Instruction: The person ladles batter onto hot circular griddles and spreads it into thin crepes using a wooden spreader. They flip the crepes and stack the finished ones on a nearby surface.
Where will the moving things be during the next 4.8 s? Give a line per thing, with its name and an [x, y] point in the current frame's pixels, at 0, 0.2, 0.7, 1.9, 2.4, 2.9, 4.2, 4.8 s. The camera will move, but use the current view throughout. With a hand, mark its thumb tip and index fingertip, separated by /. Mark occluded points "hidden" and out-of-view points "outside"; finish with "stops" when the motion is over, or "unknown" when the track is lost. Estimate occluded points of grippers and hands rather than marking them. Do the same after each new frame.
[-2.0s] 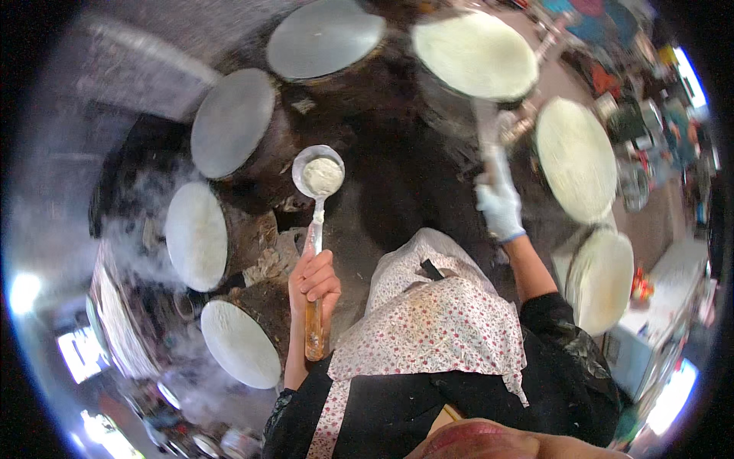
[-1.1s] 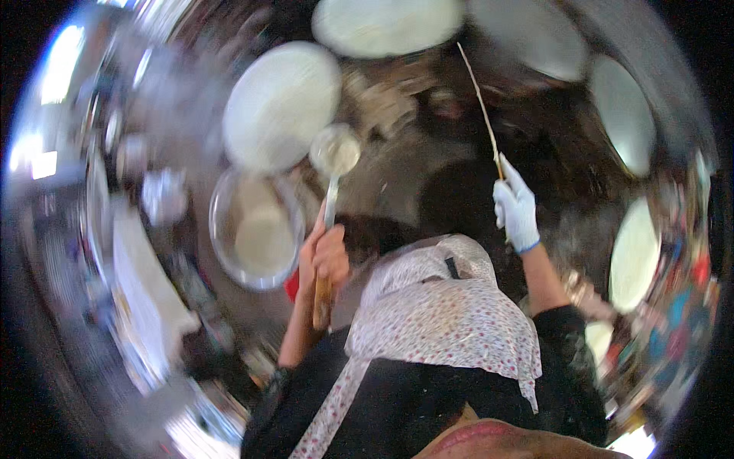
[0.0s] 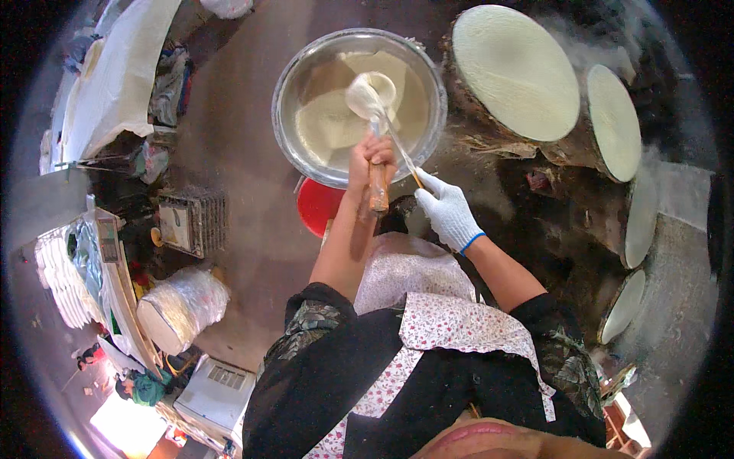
metal ladle with wooden handle: [376, 129] [371, 106] [334, 120] [644, 210] [616, 241] [658, 201] [629, 181] [627, 188]
long flat wooden spreader: [401, 149] [404, 135] [409, 52] [626, 279] [601, 274] [612, 248] [622, 257] [624, 212]
left hand: [368, 128]/[366, 143] [361, 98]/[358, 121] [330, 122]/[315, 135] [644, 203]/[647, 207] [609, 238]/[618, 240] [654, 207]/[663, 202] [619, 187]/[626, 180] [619, 196]/[627, 186]
right hand: [419, 196]/[418, 177] [425, 197]/[421, 162] [448, 193]/[464, 137] [595, 297]/[604, 292] [579, 281]/[580, 283] [599, 245]/[597, 251] [611, 253]/[613, 256] [612, 231]/[614, 229]

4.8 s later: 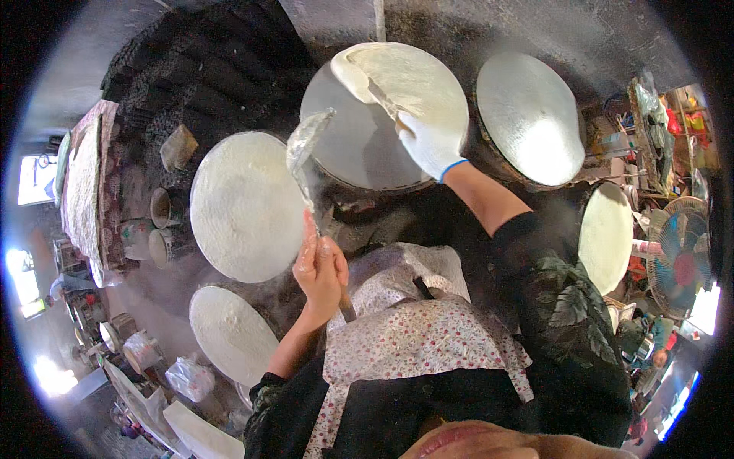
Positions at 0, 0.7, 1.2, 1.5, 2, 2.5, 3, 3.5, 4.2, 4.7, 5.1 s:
metal ladle with wooden handle: [310, 207] [323, 236] [322, 262] [333, 277] [285, 179] [343, 221] [178, 275] [228, 297] [256, 257] [283, 249] [308, 223]
long flat wooden spreader: [384, 101] [349, 119] [364, 132] [336, 124] [360, 149] [384, 151] [301, 169] [333, 164] [414, 175] [394, 153] [404, 133]
left hand: [323, 242]/[306, 209] [350, 263]/[320, 243] [353, 284]/[322, 269] [363, 303]/[334, 287] [294, 195]/[278, 175] [362, 247]/[343, 225] [241, 319]/[180, 283] [248, 325]/[216, 291] [274, 297]/[250, 258] [303, 289]/[271, 245] [325, 267]/[292, 224]
right hand: [413, 132]/[413, 118] [401, 142]/[387, 131] [418, 146]/[405, 136] [402, 138]/[388, 127] [410, 148]/[399, 143] [448, 157]/[433, 147] [338, 215]/[320, 193] [353, 204]/[351, 173] [414, 205]/[414, 184] [407, 208]/[404, 184] [421, 177]/[416, 157]

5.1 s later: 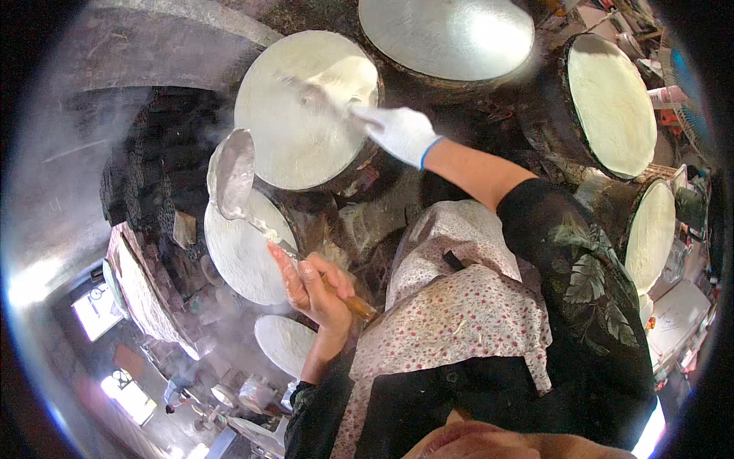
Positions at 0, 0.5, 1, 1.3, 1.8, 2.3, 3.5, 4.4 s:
metal ladle with wooden handle: [273, 236] [280, 225] [275, 166] [313, 188] [270, 227] [299, 94] [352, 17] [349, 101]
long flat wooden spreader: [333, 106] [337, 120] [368, 96] [337, 142] [356, 134] [342, 155] [477, 46] [501, 40]
left hand: [300, 266]/[265, 242] [301, 254]/[275, 231] [266, 166]/[264, 149] [303, 184]/[307, 185] [262, 237]/[259, 248] [278, 101]/[270, 128] [354, 5]/outside [352, 122]/[345, 98]
right hand: [372, 133]/[359, 117] [370, 154]/[366, 140] [395, 125]/[390, 110] [374, 161]/[367, 149] [396, 167]/[392, 146] [379, 174]/[372, 166] [473, 98]/[482, 82] [491, 66]/[493, 63]

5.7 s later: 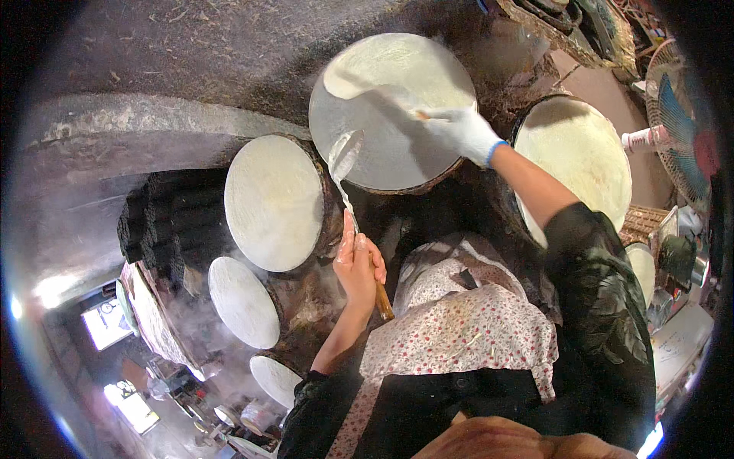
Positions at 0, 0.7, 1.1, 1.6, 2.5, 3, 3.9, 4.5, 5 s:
metal ladle with wooden handle: [349, 209] [349, 222] [349, 238] [304, 168] [301, 211] [331, 238] [397, 230] [430, 239] [431, 223]
long flat wooden spreader: [396, 101] [369, 116] [365, 126] [379, 150] [428, 156] [459, 129] [481, 131] [494, 124] [498, 101]
left hand: [361, 235]/[346, 211] [364, 246]/[348, 225] [363, 262]/[348, 243] [315, 182]/[301, 164] [341, 245]/[297, 217] [352, 264]/[321, 237] [413, 256]/[390, 231] [448, 262]/[420, 238] [448, 251]/[421, 228]
right hand: [425, 119]/[422, 116] [416, 135]/[411, 131] [417, 137]/[410, 131] [429, 152]/[422, 142] [443, 189]/[433, 158] [450, 177]/[457, 149] [486, 181]/[487, 159] [505, 161]/[502, 145] [510, 142]/[505, 127]

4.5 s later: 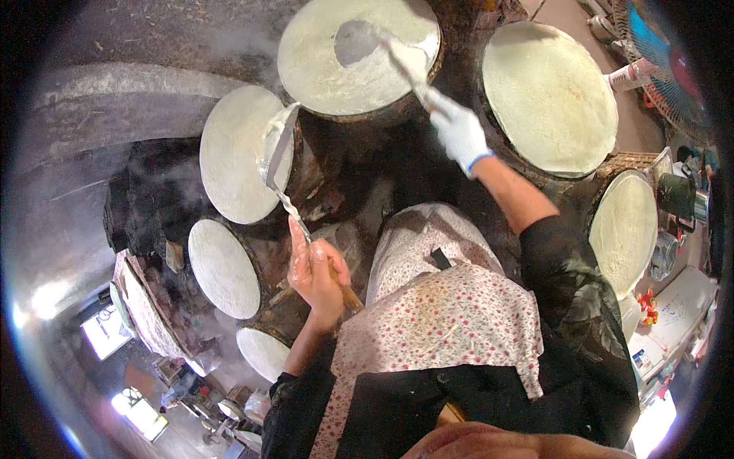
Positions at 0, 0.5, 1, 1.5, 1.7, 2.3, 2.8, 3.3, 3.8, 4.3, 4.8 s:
metal ladle with wooden handle: [294, 215] [301, 195] [300, 187] [274, 202] [268, 208] [271, 209] [255, 149] [301, 125] [253, 156] [269, 154] [273, 179]
long flat wooden spreader: [407, 72] [404, 43] [404, 46] [365, 43] [434, 65] [377, 55] [367, 49] [379, 84] [386, 84] [396, 116] [438, 105]
left hand: [314, 242]/[287, 214] [320, 229]/[295, 203] [312, 223]/[296, 190] [284, 237]/[273, 209] [279, 241]/[265, 213] [284, 242]/[268, 215] [264, 177]/[252, 151] [294, 122]/[294, 109] [249, 156]/[241, 180] [263, 160]/[262, 156] [267, 187]/[269, 168]
right hand: [426, 115]/[423, 97] [425, 89]/[422, 73] [415, 101]/[419, 89] [394, 86]/[396, 72] [426, 94]/[435, 80] [397, 84]/[400, 69] [387, 74]/[390, 61] [408, 120]/[411, 103] [398, 107]/[396, 94] [414, 166]/[415, 146] [450, 151]/[453, 139]

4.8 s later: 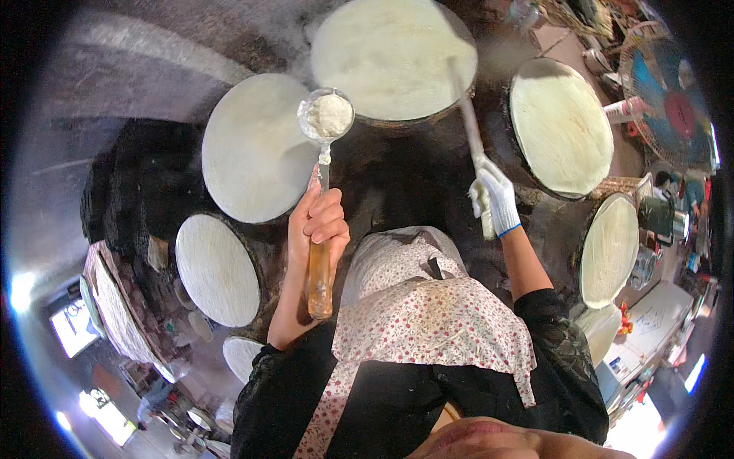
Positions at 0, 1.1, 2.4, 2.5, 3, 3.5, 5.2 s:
metal ladle with wooden handle: [323, 174] [257, 184] [357, 267] [401, 280] [435, 301] [420, 288] [482, 351]
long flat wooden spreader: [470, 124] [302, 161] [503, 166] [563, 157] [541, 124] [607, 152] [594, 225]
thin round crepe: [561, 126] [561, 126] [561, 126] [561, 126] [561, 126] [541, 128] [605, 252]
left hand: [315, 182]/[322, 162] [254, 184]/[251, 173] [342, 283]/[345, 311] [384, 290]/[387, 315] [419, 313]/[438, 304] [407, 302]/[420, 281] [471, 366]/[483, 344]
right hand: [479, 168]/[478, 157] [356, 196]/[343, 176] [505, 231]/[491, 222] [550, 216]/[542, 205] [554, 182]/[549, 174] [590, 175]/[592, 156] [557, 275]/[580, 253]

